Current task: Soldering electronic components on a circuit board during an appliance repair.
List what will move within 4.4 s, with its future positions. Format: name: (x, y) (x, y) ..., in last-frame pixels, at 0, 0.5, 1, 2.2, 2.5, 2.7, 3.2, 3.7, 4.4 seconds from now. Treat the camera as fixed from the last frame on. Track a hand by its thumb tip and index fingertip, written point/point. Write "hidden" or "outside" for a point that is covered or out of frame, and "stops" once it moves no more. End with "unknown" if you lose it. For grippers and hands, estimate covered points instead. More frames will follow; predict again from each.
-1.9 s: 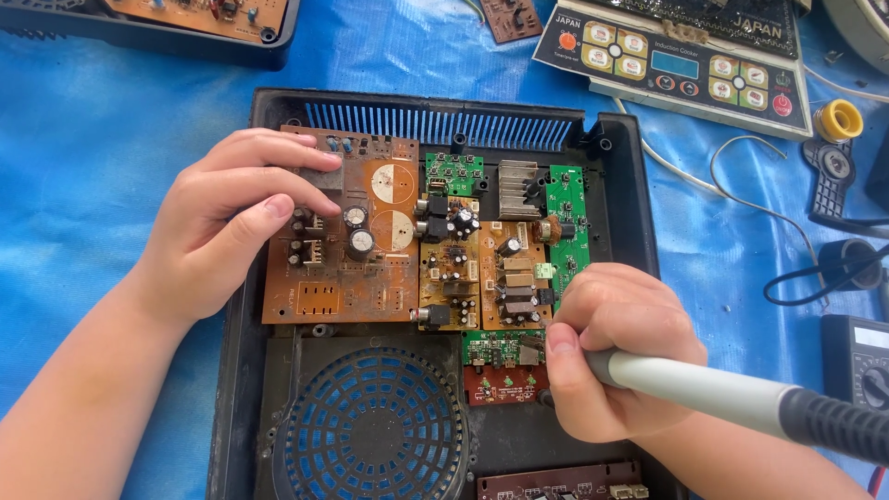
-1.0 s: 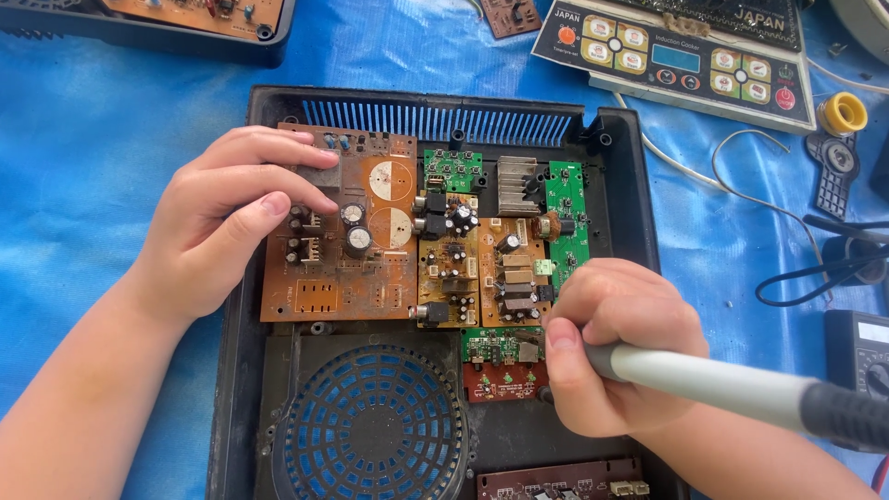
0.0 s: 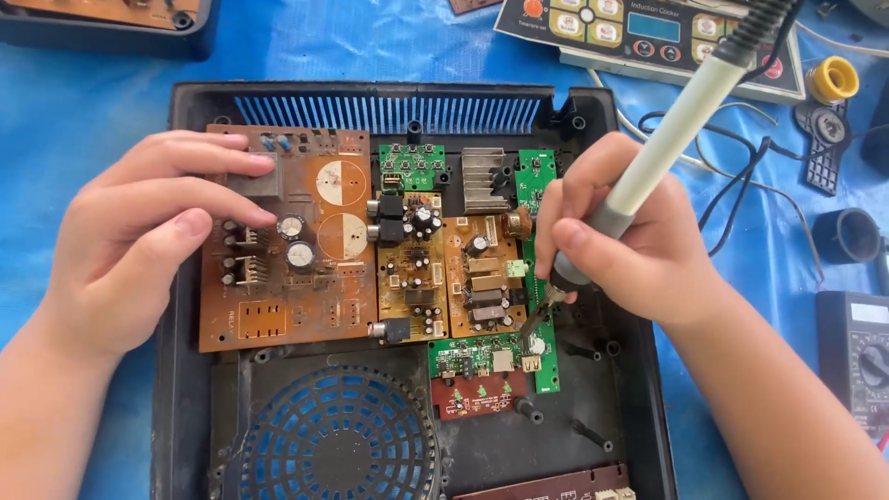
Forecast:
white and grey soldering iron: (645, 172) (642, 169) (637, 174) (646, 162) (654, 180) (663, 175) (663, 177) (682, 261) (644, 329)
left hand: (203, 219)/(263, 231) (208, 223)/(267, 233) (211, 223)/(267, 231) (215, 223)/(267, 230) (213, 223)/(267, 230) (213, 224)/(266, 231) (214, 223)/(267, 232) (219, 226)/(269, 233) (221, 229)/(269, 235)
right hand: (564, 235)/(588, 211) (563, 227)/(593, 208) (564, 224)/(592, 206) (570, 219)/(599, 202) (569, 240)/(602, 216) (568, 243)/(603, 216) (570, 241)/(609, 215) (561, 276)/(601, 265) (525, 312)/(571, 337)

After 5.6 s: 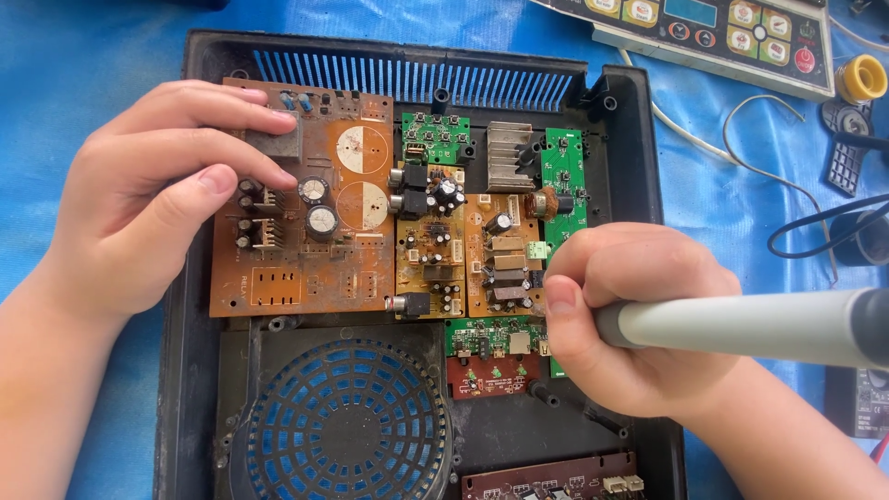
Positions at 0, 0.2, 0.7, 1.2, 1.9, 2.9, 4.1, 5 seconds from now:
white and grey soldering iron: (686, 322) (701, 325) (713, 222) (708, 218) (707, 209) (715, 200) (671, 213) (665, 205)
right hand: (556, 291)/(607, 332) (568, 290)/(619, 329) (585, 264)/(625, 261) (586, 255)/(623, 253) (586, 245)/(626, 242) (597, 230)/(634, 223) (553, 256)/(584, 247) (552, 243)/(580, 238)

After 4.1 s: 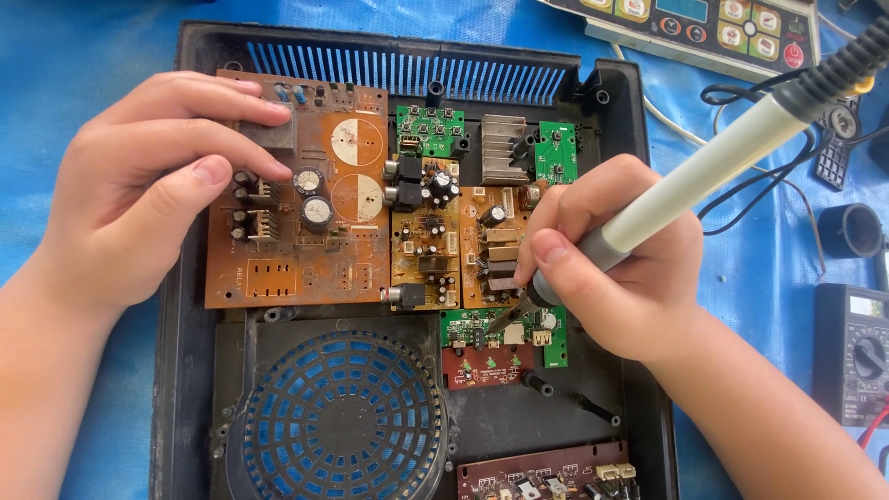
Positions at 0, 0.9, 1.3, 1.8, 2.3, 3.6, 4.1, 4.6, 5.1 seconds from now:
white and grey soldering iron: (661, 201) (656, 193) (672, 179) (637, 202) (640, 207) (642, 221) stops
right hand: (545, 245)/(576, 236) (544, 232)/(573, 227) (559, 220)/(589, 210) (525, 245)/(557, 229) (529, 251)/(562, 233) (526, 264)/(563, 243) (528, 262)/(563, 243) (525, 263)/(557, 244) (526, 264)/(556, 246)

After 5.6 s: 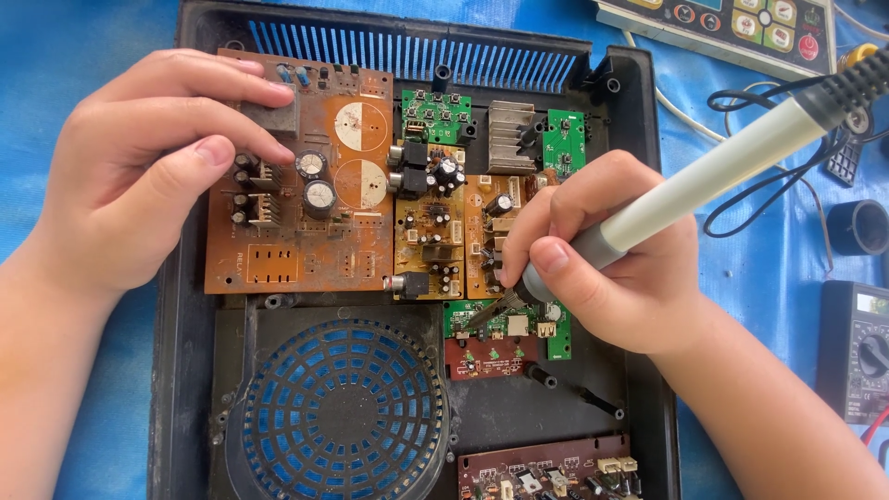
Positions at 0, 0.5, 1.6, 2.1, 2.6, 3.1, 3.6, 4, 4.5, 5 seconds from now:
white and grey soldering iron: (657, 207) (668, 205) (652, 210) (666, 201) (665, 205) (663, 202) (662, 168) (651, 170) (648, 171) (658, 168)
right hand: (538, 252)/(570, 233) (542, 246)/(574, 228) (535, 253)/(568, 232) (553, 235)/(581, 220) (546, 236)/(579, 221) (544, 236)/(577, 220) (561, 210)/(588, 196) (545, 216)/(573, 203) (545, 217)/(573, 209) (553, 208)/(579, 200)

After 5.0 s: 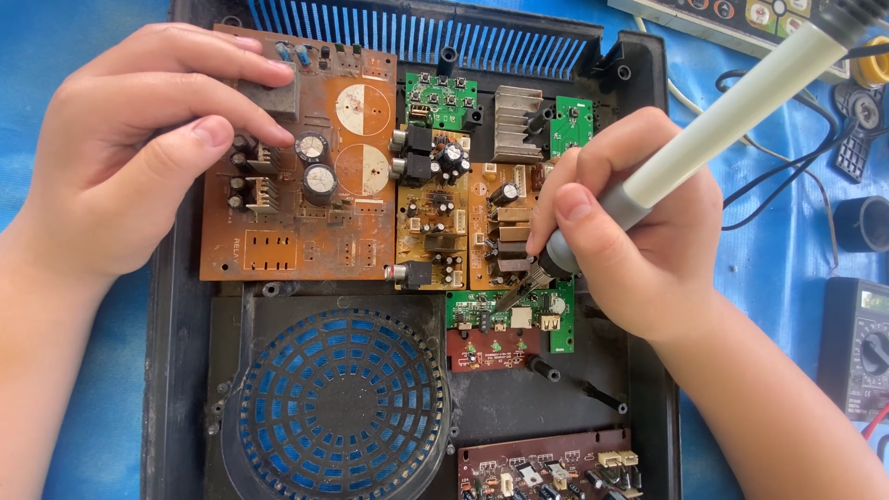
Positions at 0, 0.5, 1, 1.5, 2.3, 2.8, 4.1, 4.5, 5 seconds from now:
white and grey soldering iron: (678, 158) (719, 225) (663, 276) (650, 268) (660, 283) (705, 204) (675, 203) stops
right hand: (565, 199)/(593, 190) (582, 237)/(625, 219) (528, 282)/(572, 256) (518, 274)/(554, 249) (522, 279)/(567, 258) (574, 218)/(615, 217) (555, 223)/(588, 220) stops

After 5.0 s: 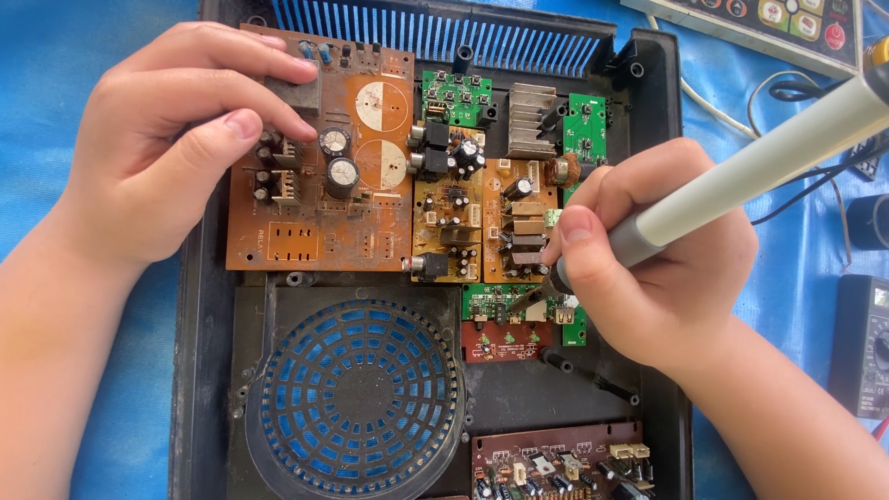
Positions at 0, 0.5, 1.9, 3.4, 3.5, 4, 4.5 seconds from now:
white and grey soldering iron: (697, 199) (699, 198) (700, 199) (679, 197) (679, 196) (683, 199) (659, 199)
right hand: (575, 218)/(612, 216) (575, 221)/(610, 217) (581, 210)/(621, 209) (562, 247)/(603, 240) (562, 244)/(603, 238) (558, 252)/(601, 242) (542, 254)/(584, 246)

